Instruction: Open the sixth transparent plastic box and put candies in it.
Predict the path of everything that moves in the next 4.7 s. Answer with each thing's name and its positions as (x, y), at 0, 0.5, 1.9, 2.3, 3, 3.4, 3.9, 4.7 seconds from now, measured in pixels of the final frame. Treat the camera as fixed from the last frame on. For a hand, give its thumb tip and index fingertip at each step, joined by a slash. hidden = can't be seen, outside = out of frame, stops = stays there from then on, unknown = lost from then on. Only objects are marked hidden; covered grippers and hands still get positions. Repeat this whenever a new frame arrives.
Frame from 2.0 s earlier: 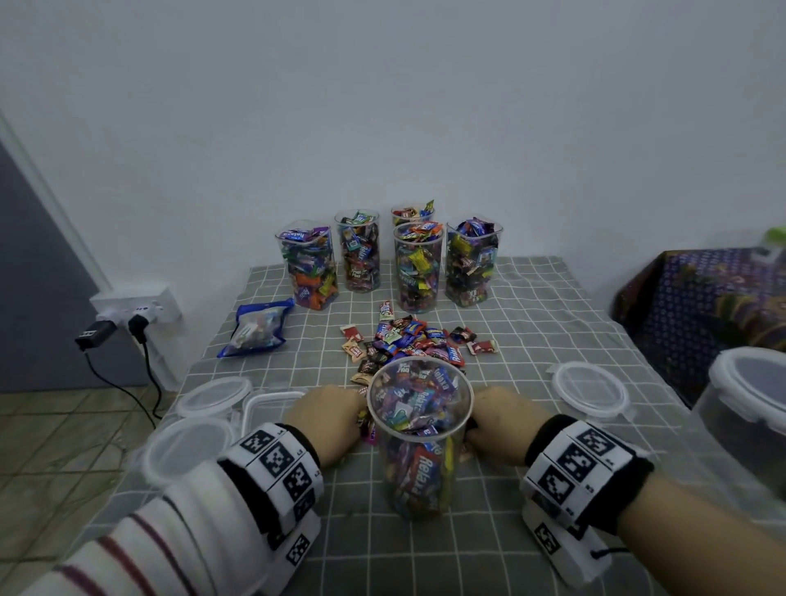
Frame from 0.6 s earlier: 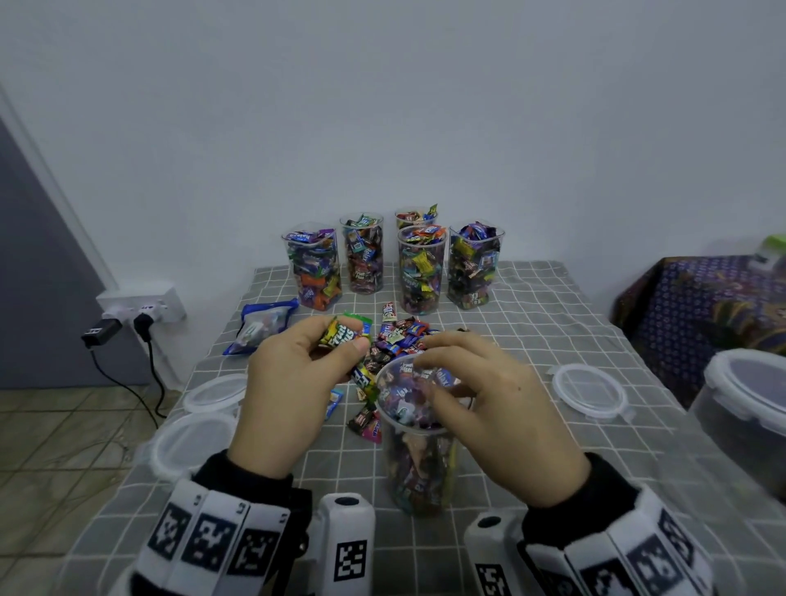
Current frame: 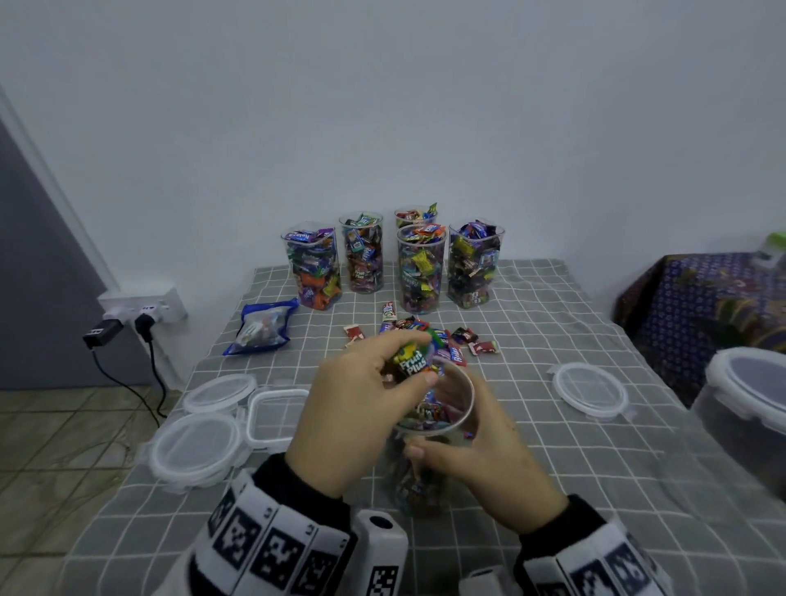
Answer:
handful of light blue and mixed candies: hidden hidden hidden hidden (376, 347) (380, 328) (382, 340) (435, 389)
handful of blue and teal candies: hidden hidden hidden hidden (462, 344) (451, 346) (427, 383) hidden
left hand: (438, 375)/(443, 337) (369, 323)/(374, 303) unknown
right hand: (406, 457)/(427, 363) (421, 468)/(430, 374) unknown

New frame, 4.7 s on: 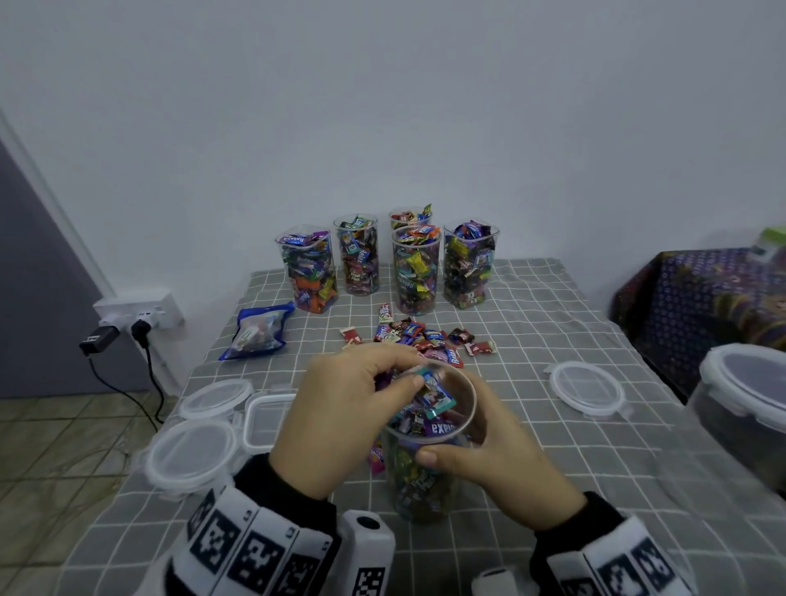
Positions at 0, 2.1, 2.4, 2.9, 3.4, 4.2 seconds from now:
handful of blue and dark red candies: hidden hidden hidden hidden (470, 332) (422, 412)
left hand: (423, 375)/(435, 362) (391, 393)/(377, 393) (396, 390)/(386, 394) (392, 381)/(382, 381) (384, 348)/(384, 350) (375, 322)/(382, 318)
right hand: (418, 458)/(428, 370) (432, 393)/(426, 381) (435, 391)/(431, 385) (459, 386)/(459, 387) (477, 337)/(472, 342) (434, 410)/(440, 332)

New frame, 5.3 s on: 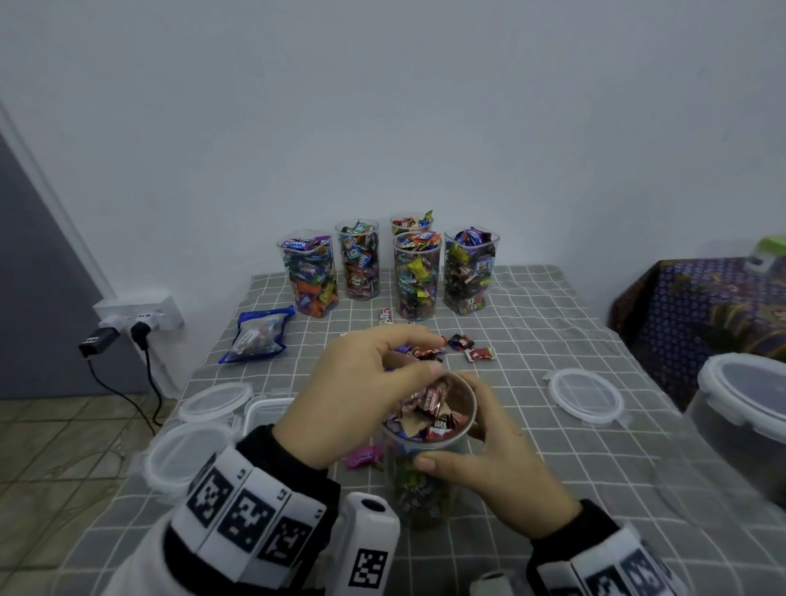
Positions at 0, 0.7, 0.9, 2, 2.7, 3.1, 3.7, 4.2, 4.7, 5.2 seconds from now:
handful of red and orange candies: hidden hidden hidden hidden hidden (451, 349) (445, 326) (429, 389) (426, 420) (426, 420)
handful of yellow and blue candies: hidden hidden hidden hidden hidden hidden hidden (378, 365) (393, 342) (440, 392)
left hand: (439, 360)/(453, 340) (376, 342)/(396, 333) (393, 401)/(395, 366) (403, 392)/(404, 370) unknown
right hand: (414, 467)/(429, 375) (452, 487)/(433, 394) (465, 450)/(454, 377) (415, 400)/(406, 361) (444, 374)/(439, 374) (450, 350)/(443, 348) (445, 327)/(430, 316) (423, 387)/(393, 354) (428, 455)/(428, 347) (426, 467)/(425, 373)

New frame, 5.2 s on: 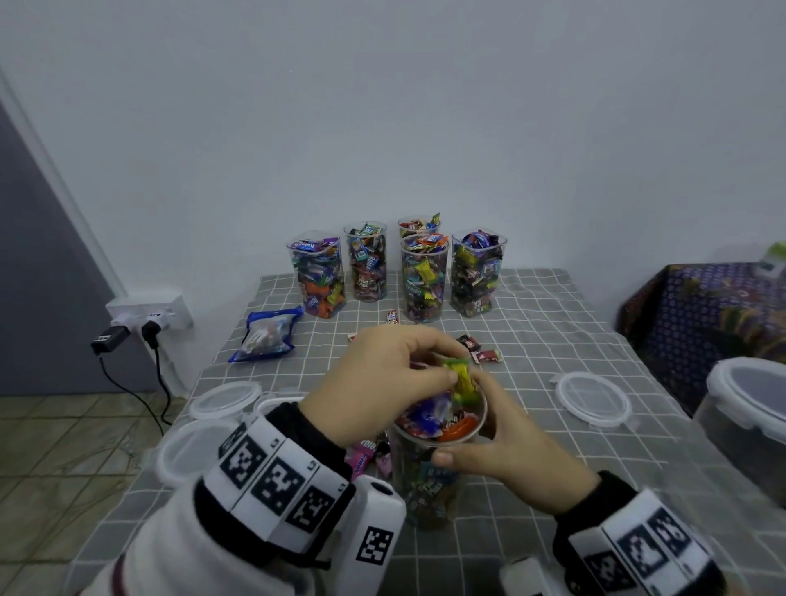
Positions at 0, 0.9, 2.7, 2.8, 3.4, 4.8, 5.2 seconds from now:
handful of yellow and blue candies: (447, 393) (444, 409) (444, 409) (444, 409) (444, 409) hidden hidden
handful of purple and dark candies: hidden hidden hidden hidden (458, 370) (432, 421) (432, 421)
handful of green and brown candies: hidden hidden hidden hidden hidden (416, 352) (450, 390)
left hand: (454, 369)/(474, 352) (408, 338)/(428, 337) (388, 417)/(392, 419) (389, 417)/(393, 421) (394, 381)/(394, 382) (435, 343)/(439, 343) (438, 337)/(460, 330)
right hand: (434, 465)/(433, 373) (438, 473)/(432, 378) (440, 398)/(441, 402) (443, 399)/(443, 400) (465, 363)/(458, 366) (430, 465)/(430, 367) (431, 459)/(431, 374)

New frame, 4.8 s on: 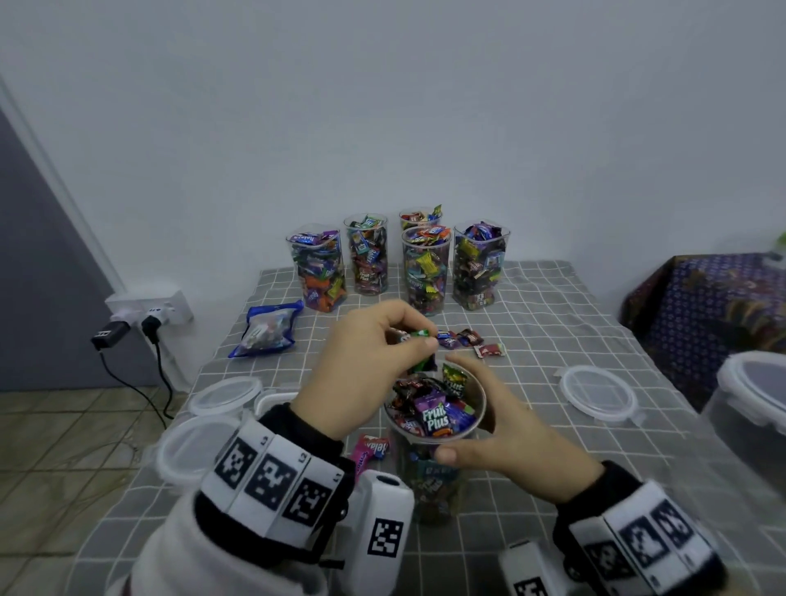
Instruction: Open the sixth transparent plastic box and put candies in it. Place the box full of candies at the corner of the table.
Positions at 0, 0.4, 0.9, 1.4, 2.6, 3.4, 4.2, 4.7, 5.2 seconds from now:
clear round plastic container with candies: (434, 446) (433, 445) (434, 445) (436, 445) (433, 445) (414, 407) (307, 298) stops
handful of green and brown candies: (418, 348) (453, 386) (466, 404) (460, 408) (453, 414) (435, 367) (315, 264) hidden hidden
left hand: (437, 338)/(441, 338) (440, 332)/(464, 325) (449, 381)/(474, 371) (458, 387)/(468, 374) (454, 460)/(399, 330) (437, 412)/(410, 341) (331, 277)/(280, 269) (325, 256)/(255, 251) (603, 280)/(537, 228)
right hand: (432, 462)/(433, 363) (434, 457)/(433, 370) (436, 460)/(432, 372) (437, 460)/(431, 372) (486, 420)/(493, 387) (500, 453)/(483, 404) (492, 445)/(484, 402) (481, 450)/(486, 404) (528, 485)/(525, 430)

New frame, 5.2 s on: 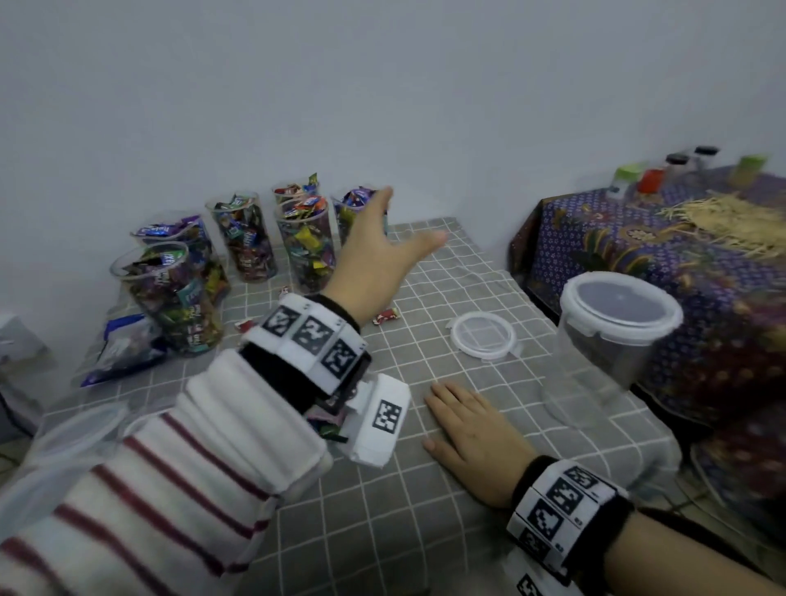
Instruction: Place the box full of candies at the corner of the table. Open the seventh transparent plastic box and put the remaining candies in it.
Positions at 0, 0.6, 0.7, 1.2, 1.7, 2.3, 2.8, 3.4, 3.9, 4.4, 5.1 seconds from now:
empty clear round plastic container: (599, 356) (602, 359) (605, 359) (538, 337) (342, 411) (291, 443) (294, 439) (292, 427) (288, 429) (282, 438) (283, 428)
round clear clip-on lid: (620, 302) (631, 300) (636, 298) (552, 269) (324, 348) (253, 397) (262, 390) (263, 378) (253, 381) (227, 394) (398, 332)
left hand: (454, 228)/(394, 184) (639, 349)/(571, 267) (651, 351)/(597, 287) (563, 327)/(521, 261) (339, 422)/(324, 317) (300, 462)/(267, 346) (256, 398)/(243, 421) (250, 351)/(247, 386) (240, 348)/(231, 389) (307, 442)/(302, 374) (302, 460)/(278, 359)
right hand: (420, 438)/(422, 385) (461, 455)/(447, 409) (474, 476)/(464, 422) (467, 440)/(457, 389) (404, 449)/(418, 389) (378, 456)/(390, 394) (306, 327)/(304, 324) (288, 325)/(314, 342) (271, 336)/(299, 327) (229, 447)/(254, 332) (391, 357)/(417, 293)

